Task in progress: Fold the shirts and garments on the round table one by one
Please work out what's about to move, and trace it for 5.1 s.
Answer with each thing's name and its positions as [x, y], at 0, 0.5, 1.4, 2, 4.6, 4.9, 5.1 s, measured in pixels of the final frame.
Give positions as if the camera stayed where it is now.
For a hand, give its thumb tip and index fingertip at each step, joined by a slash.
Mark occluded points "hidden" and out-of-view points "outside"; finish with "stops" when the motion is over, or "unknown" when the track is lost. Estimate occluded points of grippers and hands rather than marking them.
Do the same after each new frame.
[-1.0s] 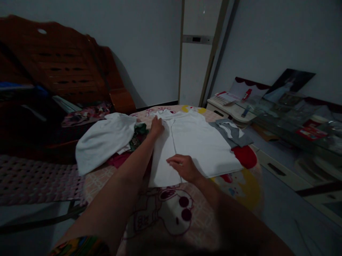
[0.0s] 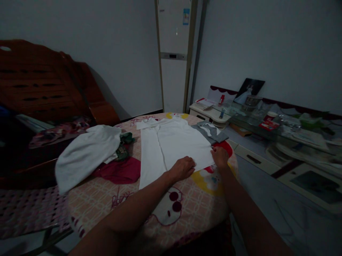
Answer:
left hand: [193, 170]/[193, 170] [192, 172]/[192, 170] [193, 169]/[194, 172] [193, 168]/[199, 168] [193, 166]/[196, 157] stops
right hand: [212, 151]/[212, 151] [215, 150]/[213, 150] [215, 152]/[213, 150] [202, 152]/[201, 150] [191, 117]/[192, 116] [186, 122]/[184, 121] [176, 126]/[176, 129]

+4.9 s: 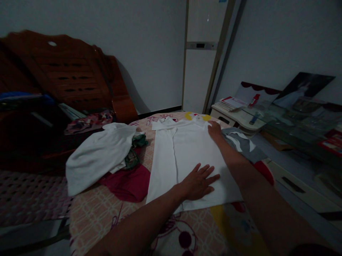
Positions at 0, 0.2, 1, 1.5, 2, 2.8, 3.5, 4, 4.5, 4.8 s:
white T-shirt: [191, 155] [190, 155] [190, 156] [189, 156] [192, 156] [185, 154] [184, 157] [180, 158] stops
left hand: [215, 190]/[219, 177] [214, 190]/[219, 177] [215, 191]/[221, 179] [216, 195]/[222, 180] [220, 168]/[222, 160] [219, 133]/[219, 132] [186, 132]/[190, 125] [180, 137]/[182, 128] [168, 131]/[169, 128] [176, 134]/[173, 131]
right hand: [209, 126]/[206, 124] [196, 129]/[196, 133] [202, 131]/[202, 126] [234, 153]/[233, 156] [233, 168]/[233, 163] [224, 182]/[219, 175] [198, 188]/[192, 177] [191, 195]/[185, 185] [184, 196]/[187, 200] [176, 197]/[179, 197]

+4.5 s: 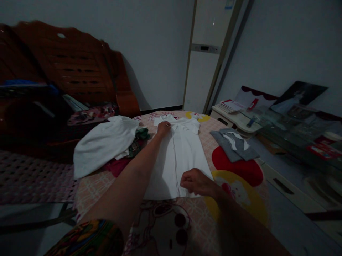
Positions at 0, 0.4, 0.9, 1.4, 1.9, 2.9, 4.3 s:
left hand: [169, 127]/[170, 125] [176, 131]/[173, 127] [173, 124]/[173, 124] [173, 130]/[174, 127] [163, 141]/[163, 135] [158, 167]/[154, 167] [155, 145]/[153, 144]
right hand: [180, 185]/[183, 189] [173, 187]/[175, 187] [176, 187]/[176, 189] [175, 188]/[173, 179] [201, 173]/[201, 172] [210, 171]/[212, 175] unknown

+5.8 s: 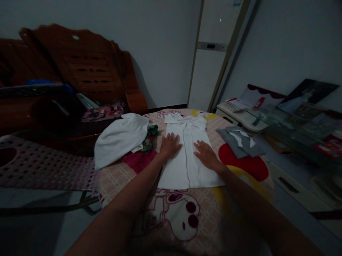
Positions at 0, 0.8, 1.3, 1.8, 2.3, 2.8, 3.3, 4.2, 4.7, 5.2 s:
white T-shirt: [188, 149] [189, 148] [188, 147] [187, 132] [187, 133] [193, 152] [194, 164] [194, 170] [193, 168] [194, 166]
left hand: [181, 145]/[177, 136] [177, 181]/[182, 175] [172, 182]/[181, 174] [168, 131]/[174, 126] [176, 150]/[177, 148] [171, 175]/[181, 178] [168, 130]/[169, 131] [169, 128]/[169, 128] [169, 125]/[169, 125] [170, 132]/[167, 136]
right hand: [195, 152]/[194, 144] [206, 187]/[198, 181] [214, 177]/[205, 174] [209, 133]/[206, 129] [204, 151]/[200, 150] [220, 178]/[219, 181] [218, 141]/[215, 142] [211, 129]/[211, 129] [210, 129]/[210, 128] [187, 148]/[187, 150]

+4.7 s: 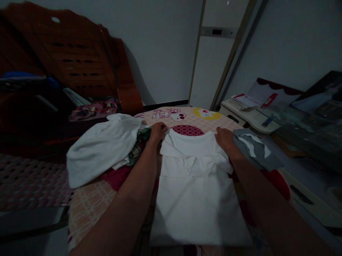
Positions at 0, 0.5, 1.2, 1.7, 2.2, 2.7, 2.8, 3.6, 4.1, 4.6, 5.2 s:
left hand: [166, 128]/[166, 128] [167, 138]/[163, 142] [189, 146]/[193, 144] [172, 132]/[176, 131] [161, 135]/[164, 130] [165, 133]/[166, 133] [167, 132]/[166, 133] [181, 142]/[184, 138] [184, 146]/[185, 138] stops
right hand: [215, 133]/[215, 132] [188, 158]/[187, 160] [192, 162]/[192, 159] [193, 154]/[196, 155] [196, 144]/[194, 146] unknown

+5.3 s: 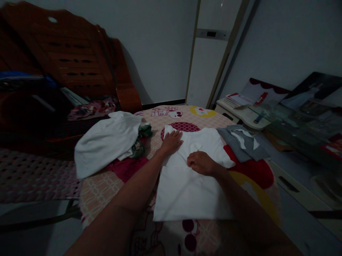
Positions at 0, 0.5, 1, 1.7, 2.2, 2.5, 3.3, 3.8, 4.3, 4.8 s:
left hand: [181, 141]/[182, 134] [181, 141]/[182, 134] [181, 141]/[182, 134] [186, 145]/[183, 134] [194, 154]/[196, 144] [198, 161]/[203, 148] [210, 159]/[205, 142] [197, 156]/[196, 156] [184, 138]/[185, 140] [188, 139]/[189, 135]
right hand: [193, 165]/[188, 169] [200, 152]/[195, 147] [200, 149]/[194, 148] [199, 148]/[199, 149] [225, 159]/[231, 163] [228, 160]/[232, 159] [210, 139]/[209, 138] [212, 132]/[209, 131] [218, 133]/[213, 130] [215, 133]/[207, 131]

